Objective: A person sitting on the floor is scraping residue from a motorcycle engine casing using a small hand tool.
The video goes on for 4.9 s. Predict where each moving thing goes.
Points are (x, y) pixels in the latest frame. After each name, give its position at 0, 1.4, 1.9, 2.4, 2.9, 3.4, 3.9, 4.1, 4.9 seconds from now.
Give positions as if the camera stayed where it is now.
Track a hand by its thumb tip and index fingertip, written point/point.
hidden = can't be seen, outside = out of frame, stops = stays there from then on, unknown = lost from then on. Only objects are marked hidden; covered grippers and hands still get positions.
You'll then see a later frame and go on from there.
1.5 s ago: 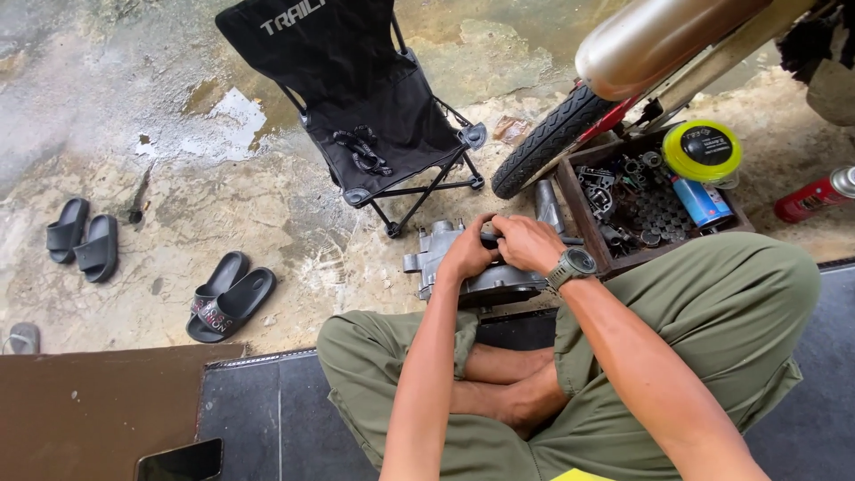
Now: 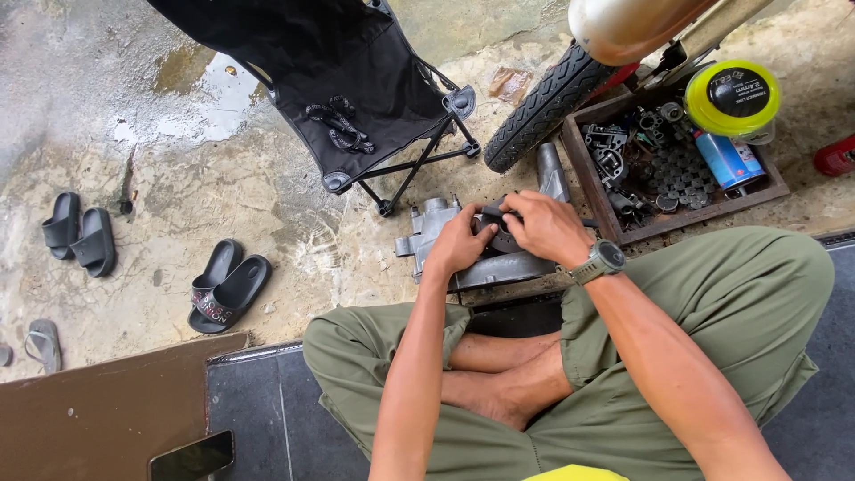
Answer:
small black cleaning brush: (496, 214) (508, 207) (528, 207) (522, 206) (534, 210) (529, 203) stops
left hand: (493, 228)/(486, 212) (493, 230)/(493, 202) stops
right hand: (508, 218)/(506, 212) (521, 213)/(523, 214) (538, 209)/(537, 209) (532, 210)/(530, 209) (550, 213)/(552, 214) (542, 206)/(542, 207) (539, 217)/(547, 216) (536, 214)/(543, 211) (537, 213)/(543, 220)

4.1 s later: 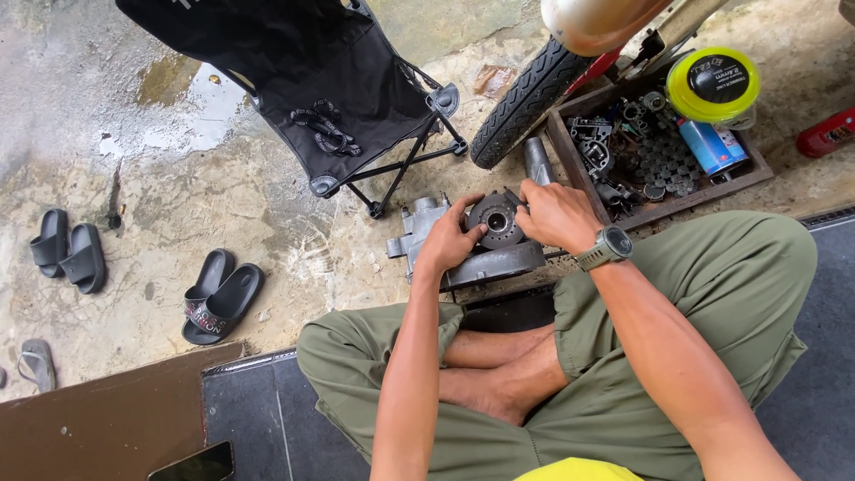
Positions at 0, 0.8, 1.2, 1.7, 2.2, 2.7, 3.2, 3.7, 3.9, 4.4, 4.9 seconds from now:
left hand: (485, 229)/(483, 197) (485, 232)/(484, 200) (484, 230)/(484, 199) (484, 230)/(483, 197) (479, 227)/(479, 196) (476, 225)/(473, 198) (468, 220)/(468, 216) (472, 218)/(474, 211) (469, 217)/(472, 209) (463, 213)/(468, 204) (456, 210)/(460, 198)
right hand: (524, 210)/(532, 207) (526, 210)/(532, 216) (524, 205)/(528, 211) (528, 206)/(531, 210) (523, 209)/(525, 209) (520, 209)/(522, 207) (519, 206)/(520, 199) (521, 211)/(520, 195) (519, 211)/(516, 194) (516, 210)/(511, 192) (509, 204)/(504, 188)

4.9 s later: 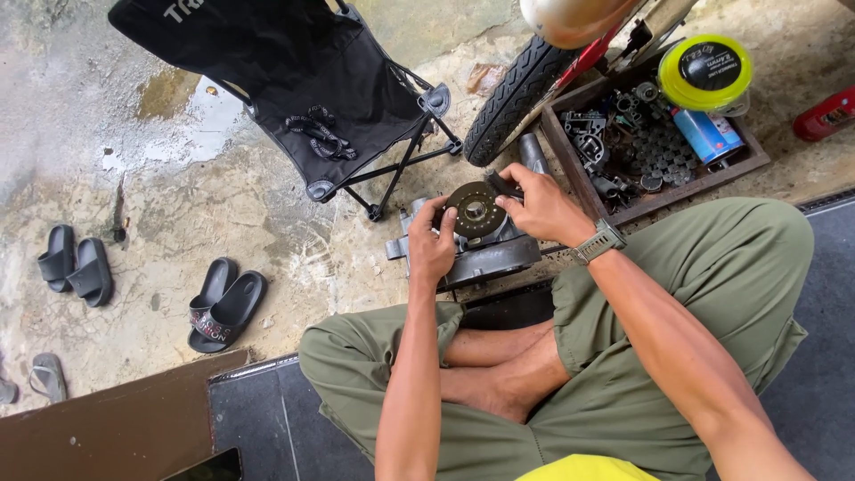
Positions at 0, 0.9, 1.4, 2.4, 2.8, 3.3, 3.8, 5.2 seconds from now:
small black cleaning brush: (501, 184) (504, 189) (519, 176) (507, 201) (522, 194) (515, 203) (510, 198) (495, 197)
left hand: (450, 207)/(455, 196) (454, 205)/(459, 198) (451, 209)/(462, 212) (487, 230)/(479, 204) (485, 232)/(478, 206) (496, 229)/(475, 210) (492, 220)/(469, 213) (493, 220)/(461, 205)
right hand: (503, 199)/(499, 184) (507, 202)/(503, 192) (504, 200)/(505, 196) (508, 222)/(513, 200) (532, 205)/(527, 191) (523, 216)/(524, 192) (532, 203)/(530, 204) (510, 194)/(505, 196)

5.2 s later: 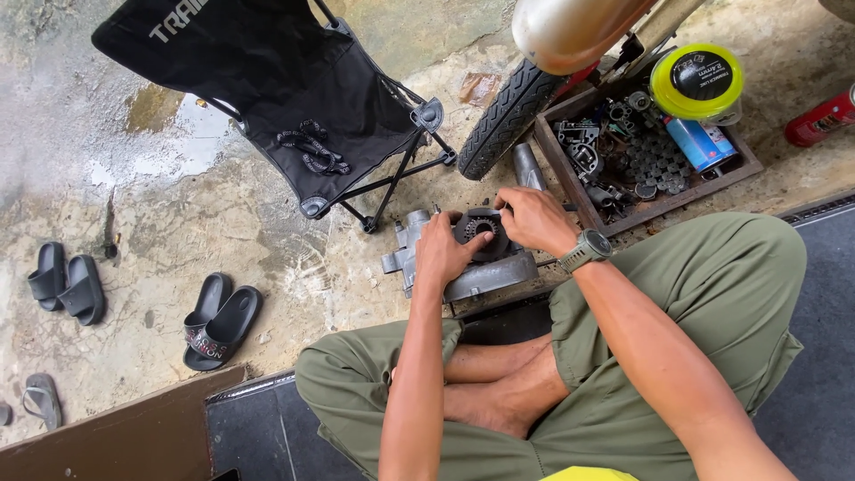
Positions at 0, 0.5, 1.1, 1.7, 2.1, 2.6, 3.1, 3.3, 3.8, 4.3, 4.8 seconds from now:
right hand: (506, 210)/(501, 212) (519, 217)/(515, 218) (512, 212)/(506, 212) (523, 213)/(516, 217) (512, 209)/(508, 214) (521, 208)/(512, 210) (513, 205)/(502, 199) (501, 209)/(489, 204) (515, 203)/(506, 195) (511, 203)/(499, 199) (493, 208)/(489, 206)

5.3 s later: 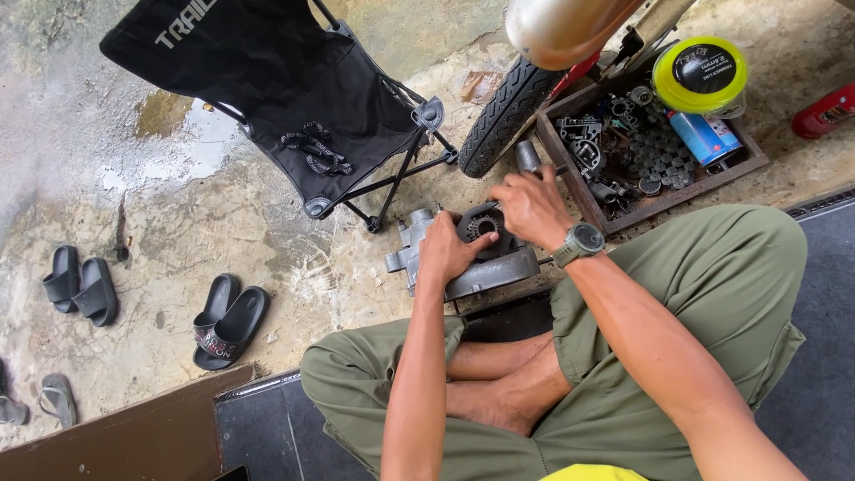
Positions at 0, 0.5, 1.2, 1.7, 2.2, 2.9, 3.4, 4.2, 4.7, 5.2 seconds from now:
right hand: (508, 192)/(493, 196) (513, 196)/(496, 193) (513, 194)/(501, 197) (516, 196)/(494, 197) (503, 203)/(492, 206) (506, 200)/(494, 203) (498, 201)/(495, 206) (497, 207)/(491, 207) (517, 194)/(502, 196) (511, 196)/(494, 202)

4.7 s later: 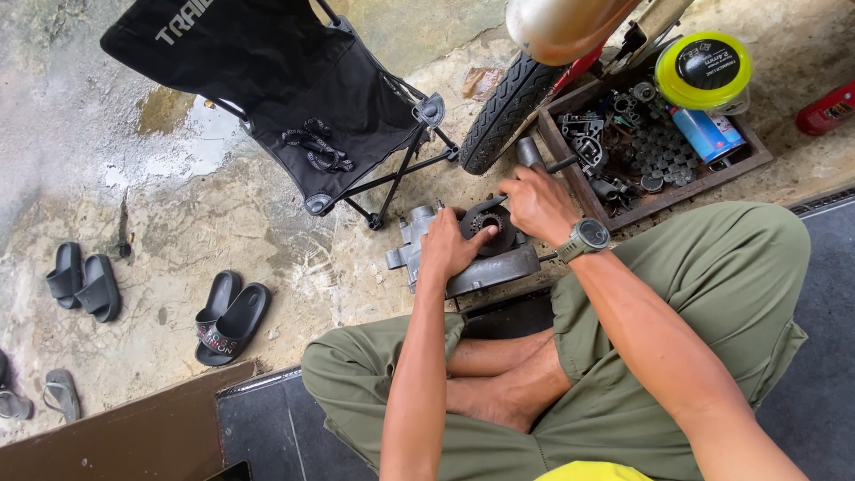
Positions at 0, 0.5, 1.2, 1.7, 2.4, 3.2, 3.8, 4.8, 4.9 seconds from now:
small black cleaning brush: (497, 200) (488, 205) (494, 202) (489, 202) (497, 199) (493, 202) (475, 213) (484, 205) (476, 211)
left hand: (494, 229)/(462, 220) (492, 228)/(463, 219) (495, 230)/(463, 216) (498, 234)/(464, 218) (496, 234)/(463, 217) (493, 236)/(465, 212) (497, 235)/(465, 215) (492, 232)/(464, 198) (492, 231)/(464, 197)
right hand: (518, 191)/(503, 192) (511, 193)/(495, 199) (512, 193)/(503, 197) (507, 195)/(500, 198) (510, 188)/(509, 190) (508, 195)/(504, 198) (495, 203)/(489, 204) (507, 196)/(495, 201) (496, 201)/(492, 203)

